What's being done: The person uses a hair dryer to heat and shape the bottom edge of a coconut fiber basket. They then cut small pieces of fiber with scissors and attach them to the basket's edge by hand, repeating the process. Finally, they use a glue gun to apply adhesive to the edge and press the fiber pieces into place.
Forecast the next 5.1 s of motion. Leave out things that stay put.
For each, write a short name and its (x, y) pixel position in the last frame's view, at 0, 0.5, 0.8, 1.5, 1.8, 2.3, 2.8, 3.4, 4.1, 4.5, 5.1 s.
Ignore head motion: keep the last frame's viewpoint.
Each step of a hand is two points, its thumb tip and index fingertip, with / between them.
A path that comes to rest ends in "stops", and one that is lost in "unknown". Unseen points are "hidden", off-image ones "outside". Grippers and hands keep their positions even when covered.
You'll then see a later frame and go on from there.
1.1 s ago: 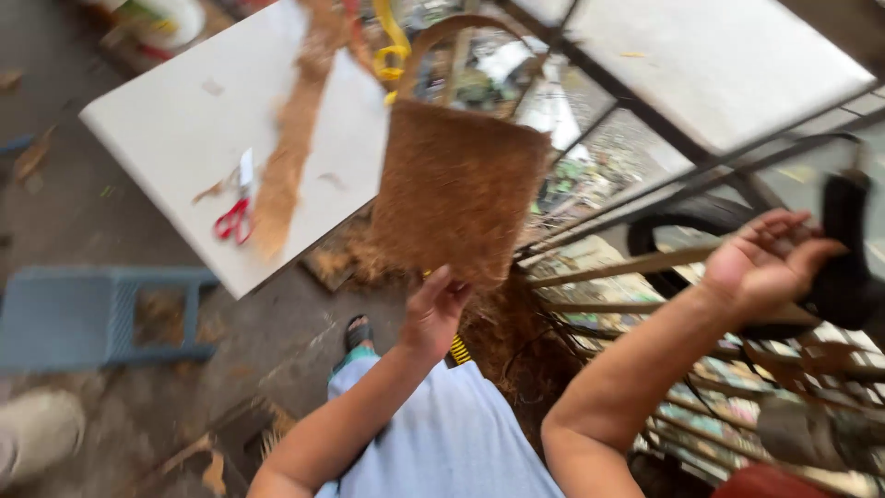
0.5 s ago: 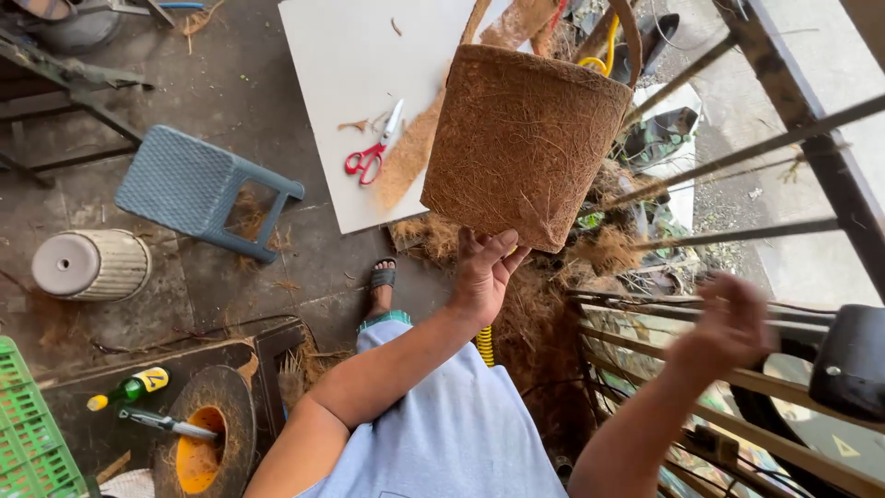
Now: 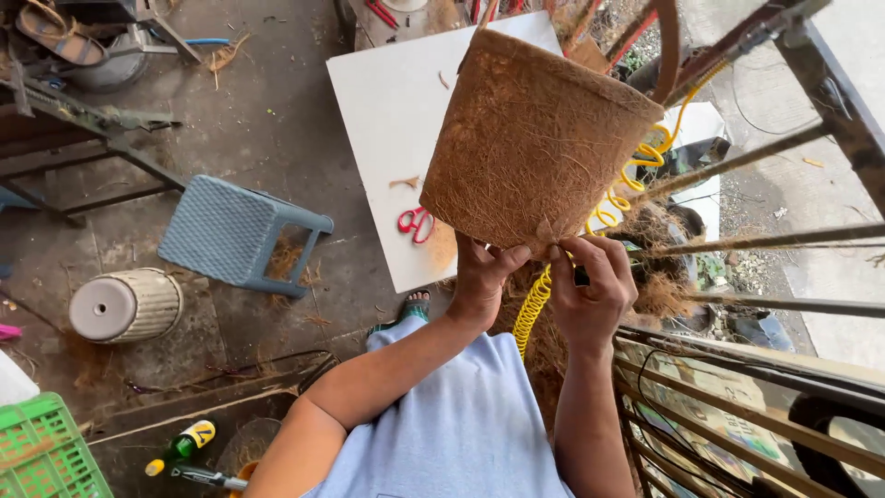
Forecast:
coconut fiber basket with handle: (536, 141) (492, 78) (499, 72) (495, 78) (512, 86) (505, 78) (512, 83) (509, 83) (535, 94) (522, 72) (520, 74)
left hand: (543, 240)/(487, 203) (490, 188)/(448, 152) (496, 171)/(451, 145) (482, 174)/(455, 171) (495, 190)/(478, 151) (482, 182)/(480, 143) (487, 187)/(474, 143) (470, 178)/(469, 148) (474, 168)/(496, 149) (491, 179)/(474, 121) (496, 184)/(467, 130)
right hand: (560, 244)/(565, 240) (519, 196)/(521, 183) (514, 191)/(510, 181) (543, 209)/(548, 181) (525, 191)/(530, 184) (538, 204)/(541, 191) (525, 194)/(531, 188) (545, 203)/(552, 194) (551, 203)/(557, 199) (537, 171)/(566, 121) (524, 174)/(530, 156)

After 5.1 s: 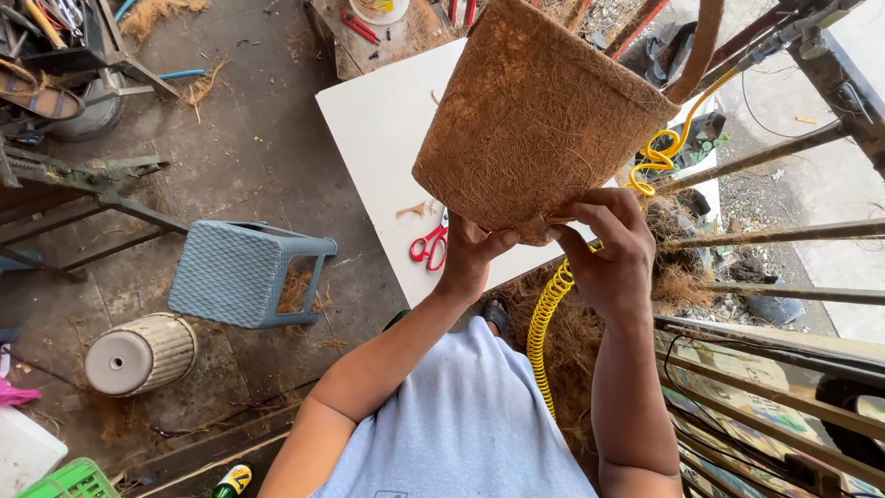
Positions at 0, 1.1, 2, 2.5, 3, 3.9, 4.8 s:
coconut fiber basket with handle: (539, 122) (515, 114) (397, 202) (394, 212) (418, 208) (406, 233) (267, 183)
left hand: (525, 234)/(486, 176) (504, 212)/(465, 174) (410, 258)/(386, 259) (385, 286)/(373, 277) (399, 277)/(368, 253) (414, 295)/(376, 269) (243, 229)/(227, 197)
right hand: (553, 222)/(560, 207) (591, 228)/(611, 207) (450, 248)/(435, 239) (456, 245)/(438, 233) (487, 234)/(466, 228) (483, 241)/(472, 234) (351, 211)/(339, 214)

